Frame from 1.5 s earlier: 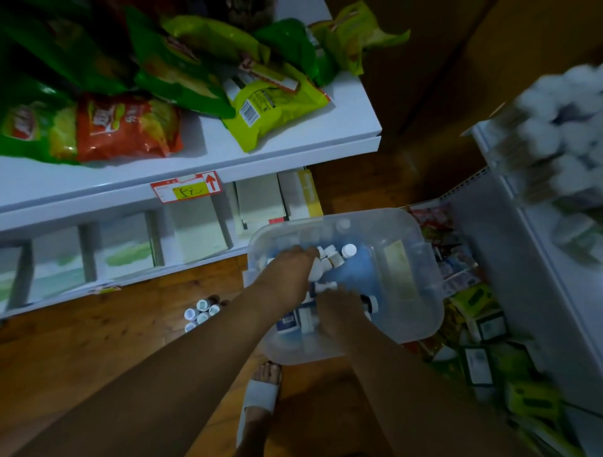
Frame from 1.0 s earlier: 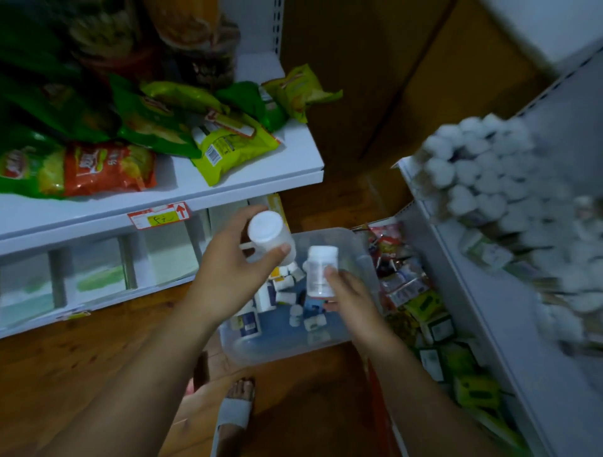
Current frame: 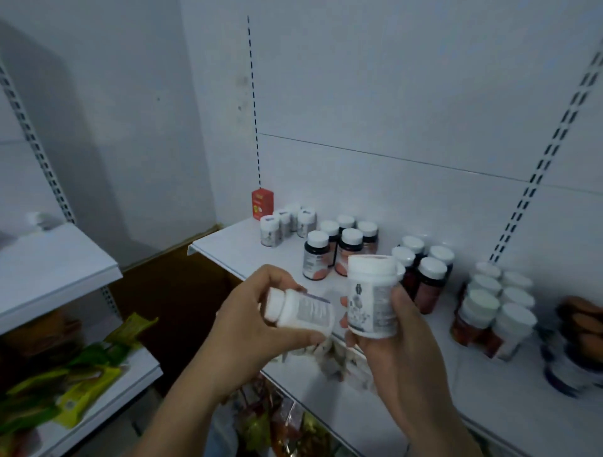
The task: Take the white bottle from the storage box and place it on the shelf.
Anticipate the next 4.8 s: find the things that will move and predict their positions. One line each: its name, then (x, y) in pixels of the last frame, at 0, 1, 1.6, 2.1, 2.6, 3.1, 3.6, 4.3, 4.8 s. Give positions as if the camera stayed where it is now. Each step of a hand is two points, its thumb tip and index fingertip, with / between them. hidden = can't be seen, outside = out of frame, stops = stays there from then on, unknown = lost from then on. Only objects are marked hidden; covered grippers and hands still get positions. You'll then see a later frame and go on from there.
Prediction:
white bottle with blue and red label: (301, 312) (346, 302) (267, 237) (230, 244) (235, 234) (247, 235) (244, 235) (239, 232) (233, 226)
wide white bottle with grey label: (372, 296) (386, 301) (333, 261) (285, 273) (288, 241) (291, 242) (286, 244) (296, 229) (294, 229)
left hand: (322, 341)/(298, 295) (329, 278)/(345, 284) (270, 231)/(297, 238) (255, 256)/(254, 242) (257, 240)/(256, 230) (264, 236)/(268, 233) (259, 235)/(266, 232) (256, 233)/(262, 230) (245, 225)/(252, 221)
right hand: (377, 292)/(352, 292) (421, 280)/(357, 290) (332, 247)/(297, 251) (262, 258)/(272, 258) (270, 241)/(289, 235) (275, 237)/(296, 235) (267, 249)/(279, 239) (277, 231)/(273, 237) (278, 226)/(279, 233)

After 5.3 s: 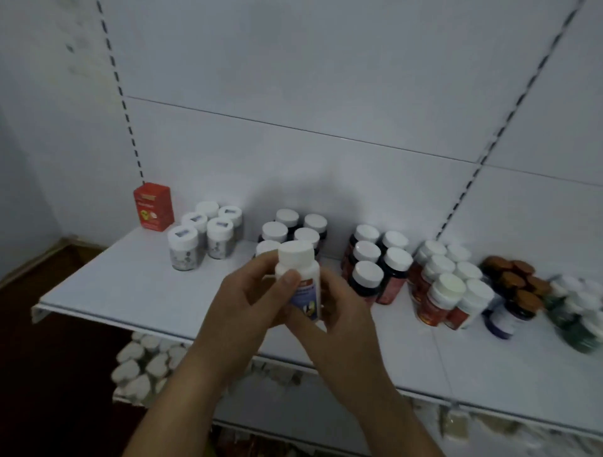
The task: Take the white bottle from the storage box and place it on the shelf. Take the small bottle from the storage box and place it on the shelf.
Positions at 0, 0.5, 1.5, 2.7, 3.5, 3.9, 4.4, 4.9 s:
white bottle with blue and red label: (299, 281) outside outside outside outside hidden hidden hidden
left hand: (299, 274)/(308, 256) outside/(566, 347) outside outside outside unknown
right hand: (282, 302)/(292, 269) outside outside outside outside outside outside outside

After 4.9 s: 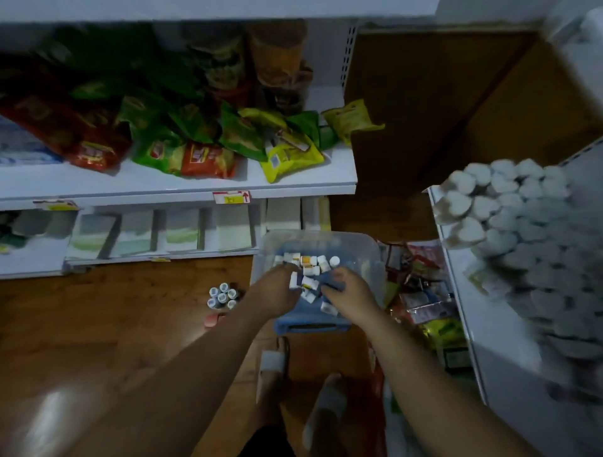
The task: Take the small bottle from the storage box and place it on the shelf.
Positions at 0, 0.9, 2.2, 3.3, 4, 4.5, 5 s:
small white bottle with yellow label: hidden (316, 251) outside outside outside outside outside
left hand: (297, 293)/(294, 277) (311, 258)/(312, 244) outside outside outside outside outside
right hand: (324, 288)/(330, 276) (317, 254)/(314, 254) outside outside outside outside outside

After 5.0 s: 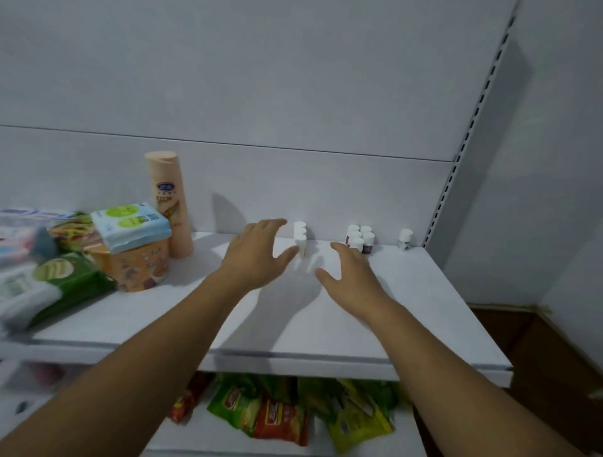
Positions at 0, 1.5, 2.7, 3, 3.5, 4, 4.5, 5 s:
small white bottle with dark marking: hidden hidden (392, 405) (304, 279) (273, 260) (274, 259) (278, 260) (317, 262)
small white bottle with yellow label: hidden hidden (434, 383) (344, 297) (305, 262) (297, 252) stops
left hand: (294, 246)/(282, 221) outside (399, 396)/(409, 380) (314, 278)/(314, 270) (279, 261)/(282, 260) (284, 258)/(287, 260) (287, 262)/(282, 257) (311, 282)/(297, 251)
right hand: (319, 268)/(333, 244) outside (440, 391)/(435, 389) (334, 292)/(341, 296) (291, 269)/(301, 268) (289, 263)/(294, 261) (299, 262)/(301, 256) (316, 261)/(315, 259)

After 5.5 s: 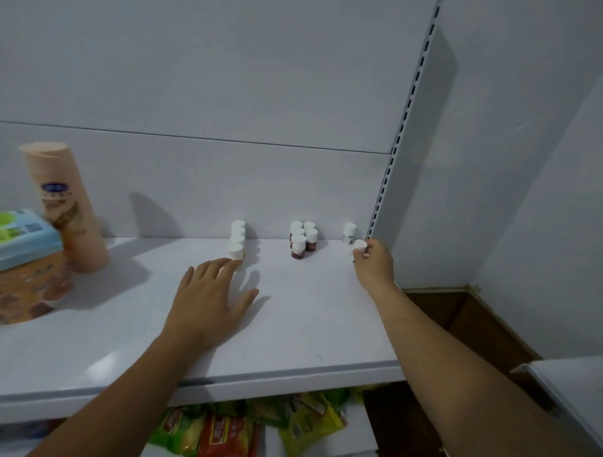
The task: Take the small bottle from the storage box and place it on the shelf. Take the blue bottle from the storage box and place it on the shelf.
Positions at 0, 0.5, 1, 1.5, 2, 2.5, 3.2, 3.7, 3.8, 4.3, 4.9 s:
small white bottle with dark marking: (359, 250) (352, 239) stops
left hand: (254, 288)/(238, 261) (252, 287)/(235, 263) (252, 286)/(235, 263) (252, 283)/(234, 263) (264, 341)/(255, 306) outside outside outside outside outside outside
right hand: (361, 251)/(360, 249) (355, 238)/(353, 244) (356, 241)/(356, 245) (346, 260)/(362, 245) (322, 396)/(330, 350) outside outside outside outside outside unknown

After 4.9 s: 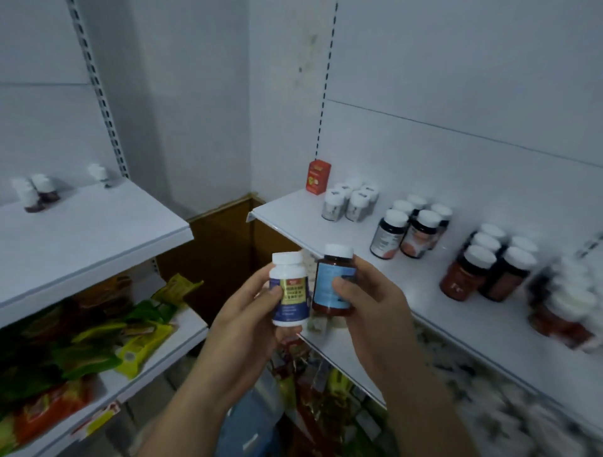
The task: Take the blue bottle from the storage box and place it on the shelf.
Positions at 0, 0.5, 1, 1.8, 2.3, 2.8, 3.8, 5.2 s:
white bottle with navy and yellow label: (288, 289) (441, 336) outside hidden hidden hidden hidden hidden
dark bottle with light blue label and white cap: (334, 280) (523, 375) hidden hidden hidden hidden hidden hidden
left hand: (280, 287)/(295, 263) (426, 322)/(442, 300) outside unknown
right hand: (330, 281)/(334, 261) (537, 374)/(547, 340) unknown

